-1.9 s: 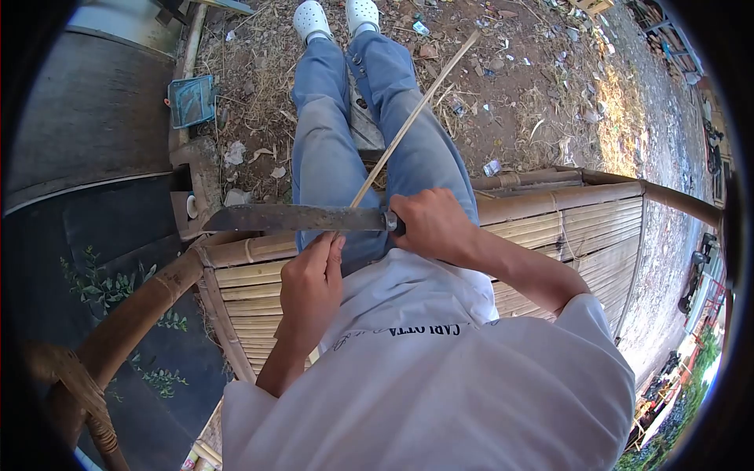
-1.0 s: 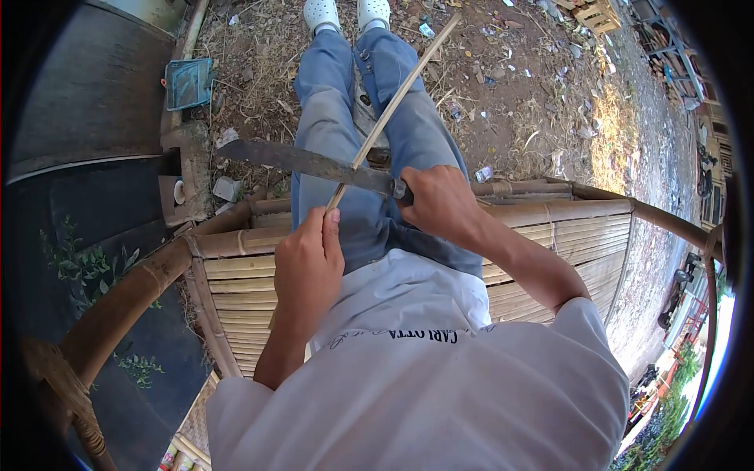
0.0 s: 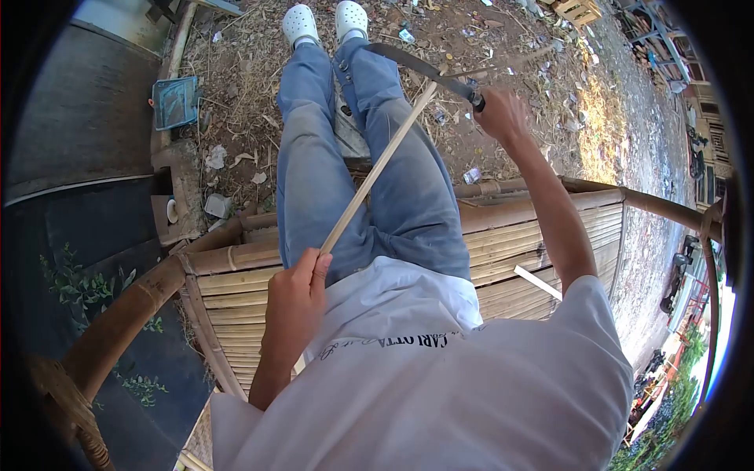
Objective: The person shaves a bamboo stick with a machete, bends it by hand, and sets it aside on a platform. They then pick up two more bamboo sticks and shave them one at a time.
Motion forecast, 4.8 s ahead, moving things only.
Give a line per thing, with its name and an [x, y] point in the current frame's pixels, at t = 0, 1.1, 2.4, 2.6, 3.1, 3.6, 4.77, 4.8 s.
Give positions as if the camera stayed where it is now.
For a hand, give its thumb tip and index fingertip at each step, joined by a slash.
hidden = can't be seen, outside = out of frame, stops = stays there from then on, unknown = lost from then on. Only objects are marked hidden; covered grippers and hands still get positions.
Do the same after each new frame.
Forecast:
machete with black handle: [430, 72] [509, 96] [578, 80] [514, 70] [442, 87] [418, 104] [329, 206] [328, 210]
thin bamboo stick: [379, 166] [346, 172] [350, 182] [366, 154] [377, 139] [365, 187] [367, 213] [367, 213]
left hand: [328, 252]/[321, 265] [300, 277]/[302, 295] [310, 298]/[316, 310] [321, 259]/[326, 272] [319, 240]/[320, 254] [328, 230]/[323, 243] [360, 221]/[357, 245] [359, 221]/[356, 247]
right hand: [478, 104]/[486, 101] [511, 117]/[517, 128] [560, 94]/[562, 107] [506, 109]/[512, 123] [425, 133]/[434, 157] [385, 147]/[373, 164] [405, 230]/[416, 221] [404, 229]/[414, 220]

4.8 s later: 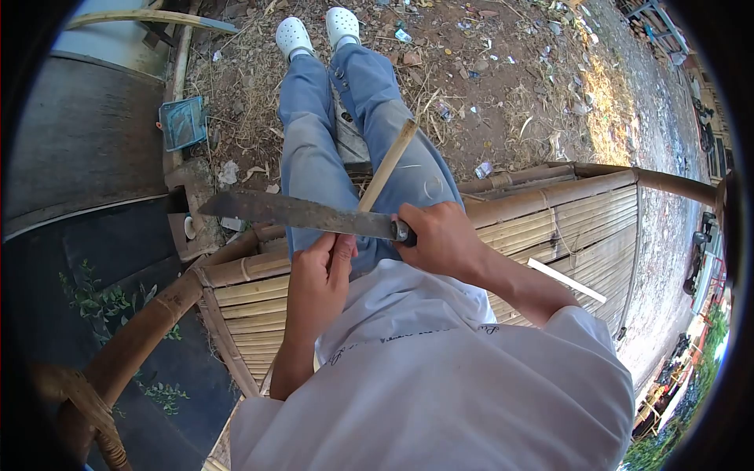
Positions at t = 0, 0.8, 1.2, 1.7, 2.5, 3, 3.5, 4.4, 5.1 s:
machete with black handle: [324, 218] [450, 124] [459, 145] [430, 137] [384, 98] [346, 155] [369, 102] [360, 146] [551, 62]
thin bamboo stick: [357, 218] [290, 201] [336, 155] [347, 133] [400, 145] [396, 133] [375, 142] [378, 163] [389, 210]
left hand: [348, 226]/[350, 252] [347, 208]/[336, 199] [299, 149]/[277, 126] [345, 183]/[364, 179] [358, 240]/[367, 264] [350, 233]/[360, 257] [347, 235]/[354, 255] [335, 279]/[342, 298] [322, 331]/[323, 348]
right hand: [400, 231]/[409, 221] [434, 193]/[428, 193] [435, 206]/[423, 206] [408, 206]/[420, 215] [438, 144]/[447, 143] [413, 198]/[421, 188] [431, 125]/[437, 118] [418, 162]/[427, 157] [546, 69]/[550, 78]

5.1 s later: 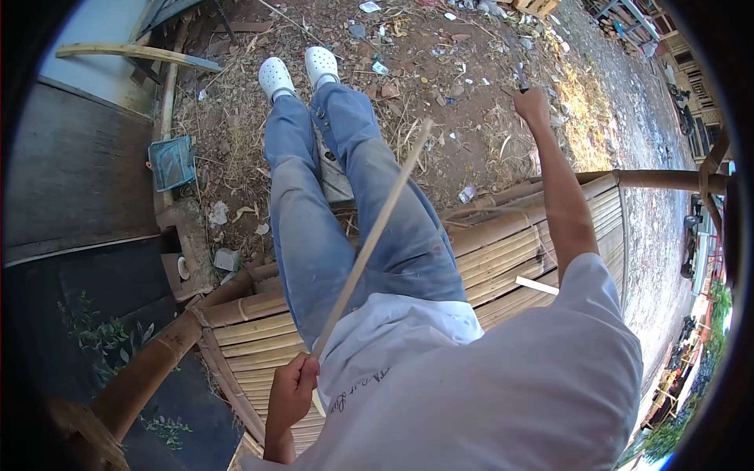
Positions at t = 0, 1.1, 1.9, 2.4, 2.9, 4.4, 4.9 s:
machete with black handle: [518, 80] [359, 166] [349, 165] [388, 139] [312, 275] [446, 104] [291, 275]
thin bamboo stick: [371, 241] [365, 216] [351, 231] [352, 241] [365, 224] [329, 243] [343, 223]
left hand: [316, 358]/[319, 374] [343, 268]/[341, 285] [334, 275]/[333, 290] [331, 297]/[335, 311] [339, 292]/[339, 300] [305, 305]/[319, 322] [316, 288]/[321, 300]
right hand: [514, 88]/[519, 96] [396, 208]/[411, 215] [402, 204]/[410, 201] [426, 178]/[435, 183] [386, 271]/[392, 260] [450, 134]/[459, 145] [365, 277]/[364, 262]

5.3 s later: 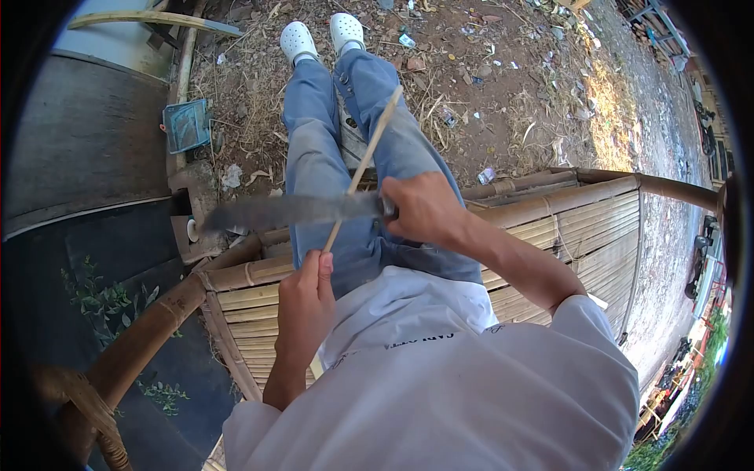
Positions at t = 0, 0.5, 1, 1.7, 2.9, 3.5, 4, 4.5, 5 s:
machete with black handle: [318, 208] [327, 206] [376, 127] [425, 93] [450, 124] [330, 269] [373, 148] [329, 237] [458, 91]
thin bamboo stick: [355, 184] [359, 193] [364, 203] [369, 211] [366, 205] [387, 198] [364, 184] [381, 173] [379, 205]
left hand: [329, 255]/[326, 259] [335, 248]/[334, 266] [338, 249]/[339, 269] [329, 270]/[344, 285] [328, 267]/[342, 284] [337, 262]/[348, 282] [323, 247]/[339, 268] [339, 240]/[352, 261] [332, 266]/[346, 288]
right hand: [390, 211]/[391, 195] [399, 199]/[406, 187] [420, 165]/[429, 161] [441, 141]/[452, 154] [452, 154]/[464, 164] [398, 250]/[395, 233] [418, 193]/[431, 194] [394, 224]/[393, 209] [452, 142]/[460, 157]

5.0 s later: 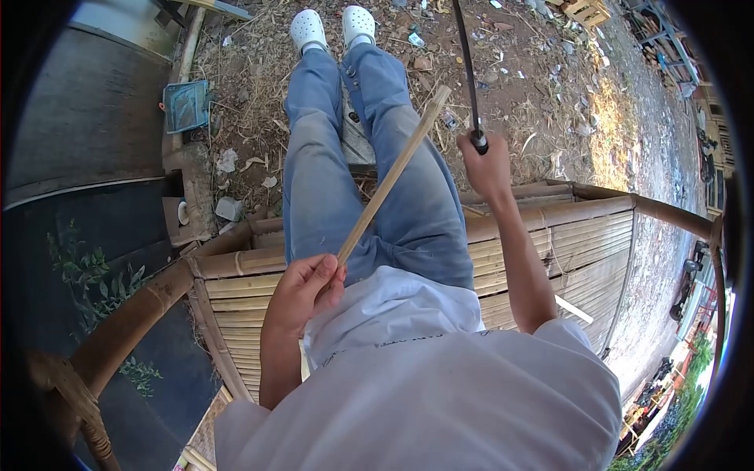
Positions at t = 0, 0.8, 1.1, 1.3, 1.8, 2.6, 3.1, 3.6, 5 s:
machete with black handle: [471, 85] [552, 87] [465, 125] [352, 155] [339, 182] [373, 158] [476, 144] [538, 100] [489, 80]
thin bamboo stick: [384, 188] [370, 217] [369, 181] [372, 179] [372, 174] [156, 228] [333, 211] [419, 170] [393, 190]
left hand: [329, 248]/[341, 273] [320, 287]/[326, 305] [322, 250]/[335, 273] [325, 244]/[336, 267] [331, 252]/[333, 260] [87, 235]/[103, 199] [290, 234]/[302, 200] [336, 232]/[342, 237] [316, 302]/[319, 309]
right hand: [460, 135]/[467, 150] [542, 91]/[546, 108] [465, 147]/[474, 160] [408, 193]/[421, 192] [410, 203]/[415, 188] [356, 204]/[351, 226] [451, 142]/[453, 149] [510, 99]/[511, 113] [489, 83]/[497, 99]

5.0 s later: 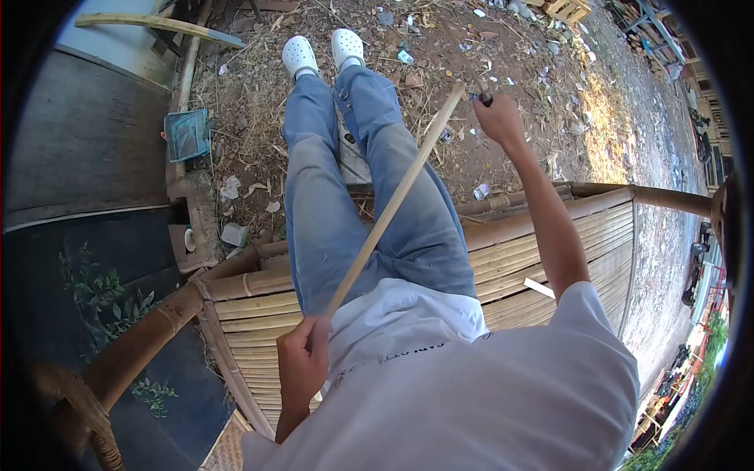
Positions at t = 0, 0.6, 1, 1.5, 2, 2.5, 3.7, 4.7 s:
machete with black handle: [474, 94] [414, 116] [298, 248] [361, 151] [302, 275] [490, 72] [536, 51] [480, 76]
thin bamboo stick: [389, 210] [357, 203] [358, 183] [358, 216] [356, 185] [345, 214] [352, 207] [360, 177]
left hand: [324, 318]/[326, 324] [325, 271]/[330, 280] [331, 263]/[330, 263] [332, 287]/[331, 286] [323, 266]/[331, 264] [308, 298]/[320, 319] [309, 288]/[322, 311] [314, 260]/[322, 281]
right hand: [474, 97]/[483, 112] [386, 148]/[379, 158] [365, 264]/[373, 252] [407, 186]/[419, 186] [376, 271]/[376, 257] [481, 87]/[490, 103] [521, 73]/[526, 91] [458, 102]/[469, 116]

